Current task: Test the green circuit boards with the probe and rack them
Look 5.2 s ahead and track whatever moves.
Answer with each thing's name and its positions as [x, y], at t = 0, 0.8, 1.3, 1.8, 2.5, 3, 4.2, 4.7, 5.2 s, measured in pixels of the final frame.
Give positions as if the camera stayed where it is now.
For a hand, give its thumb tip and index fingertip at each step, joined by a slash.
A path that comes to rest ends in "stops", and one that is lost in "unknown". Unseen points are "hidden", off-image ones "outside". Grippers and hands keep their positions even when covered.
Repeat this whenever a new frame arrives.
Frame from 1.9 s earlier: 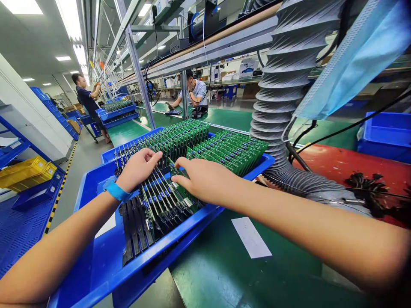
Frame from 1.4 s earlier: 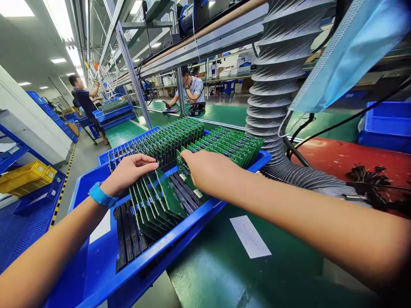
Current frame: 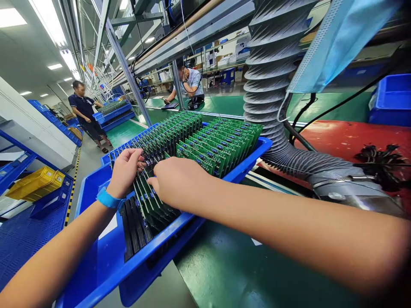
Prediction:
green circuit board: hidden hidden hidden hidden [134, 205] [134, 205] [121, 205] [119, 201] [141, 102]
green circuit board: hidden [151, 197] [147, 199] [143, 160] [182, 170] hidden hidden hidden hidden
left hand: [145, 149]/[142, 153] [152, 169]/[148, 168] [143, 154]/[138, 160] [142, 158]/[142, 163] [146, 157]/[145, 158] [144, 173]/[143, 173] [134, 178]/[136, 177] [119, 170]/[126, 164] [90, 111]/[100, 107]
right hand: [154, 184]/[158, 187] [154, 191]/[150, 188] [138, 190]/[147, 188] [147, 139]/[144, 140] [182, 158]/[186, 161] [160, 155]/[162, 159] unknown

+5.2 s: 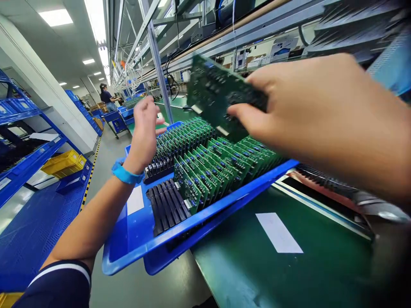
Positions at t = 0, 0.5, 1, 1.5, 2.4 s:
green circuit board: [223, 98] [241, 129] [237, 163] [236, 162] hidden
left hand: [151, 102]/[153, 100] [180, 142]/[195, 158] [189, 128]/[205, 147] [191, 132]/[206, 149] [188, 124]/[205, 142]
right hand: [229, 110]/[240, 107] [242, 129]/[246, 133] [230, 147]/[234, 153] [242, 155]/[246, 162] [244, 160]/[235, 166]

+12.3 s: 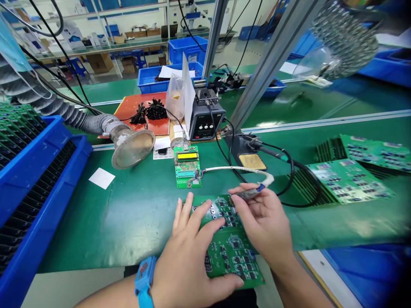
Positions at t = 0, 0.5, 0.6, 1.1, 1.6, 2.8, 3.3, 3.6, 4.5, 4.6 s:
left hand: [237, 283]/[226, 222] [244, 291]/[226, 221] [248, 299]/[226, 222] [230, 298]/[242, 272] [226, 292]/[235, 266] [228, 291]/[224, 219] [228, 286]/[225, 219] [229, 287]/[225, 215] stops

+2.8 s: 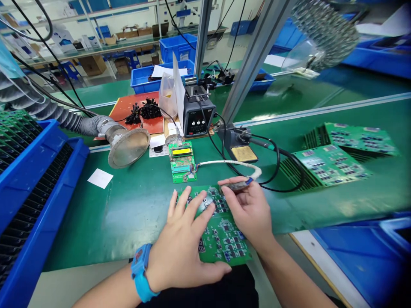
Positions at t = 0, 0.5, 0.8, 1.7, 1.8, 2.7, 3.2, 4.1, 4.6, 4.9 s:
test probe with white cable: [238, 186] [236, 184] [238, 185] [239, 186] [238, 186] [259, 205] [254, 216] stops
left hand: [222, 270]/[216, 207] [221, 266]/[216, 207] [222, 267]/[216, 202] [223, 268]/[215, 203] [223, 268]/[215, 203] [222, 266]/[214, 203] [221, 265]/[215, 203] [223, 267]/[214, 203] [227, 272]/[214, 203] [237, 287]/[214, 203]
right hand: [224, 186]/[227, 182] [225, 186]/[226, 182] [225, 186]/[228, 181] [224, 186]/[229, 182] [224, 186]/[229, 182] [242, 201]/[246, 193] [240, 217]/[241, 212] stops

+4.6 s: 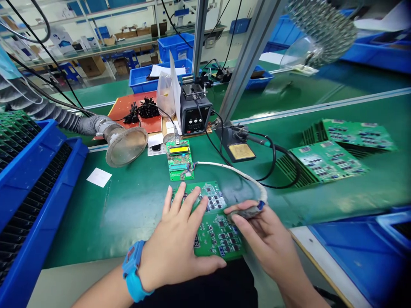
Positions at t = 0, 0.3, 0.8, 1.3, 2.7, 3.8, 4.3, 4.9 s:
test probe with white cable: [249, 212] [248, 212] [249, 212] [248, 213] [226, 183] stops
left hand: [222, 266]/[209, 199] [231, 280]/[209, 199] [225, 281]/[210, 201] [231, 286]/[211, 199] [214, 263]/[208, 214] [217, 271]/[217, 255] [214, 270]/[206, 205] [212, 269]/[207, 210]
right hand: [236, 213]/[235, 210] [235, 212]/[234, 209] [234, 213]/[235, 209] [233, 213]/[236, 209] [214, 186]/[218, 178] stops

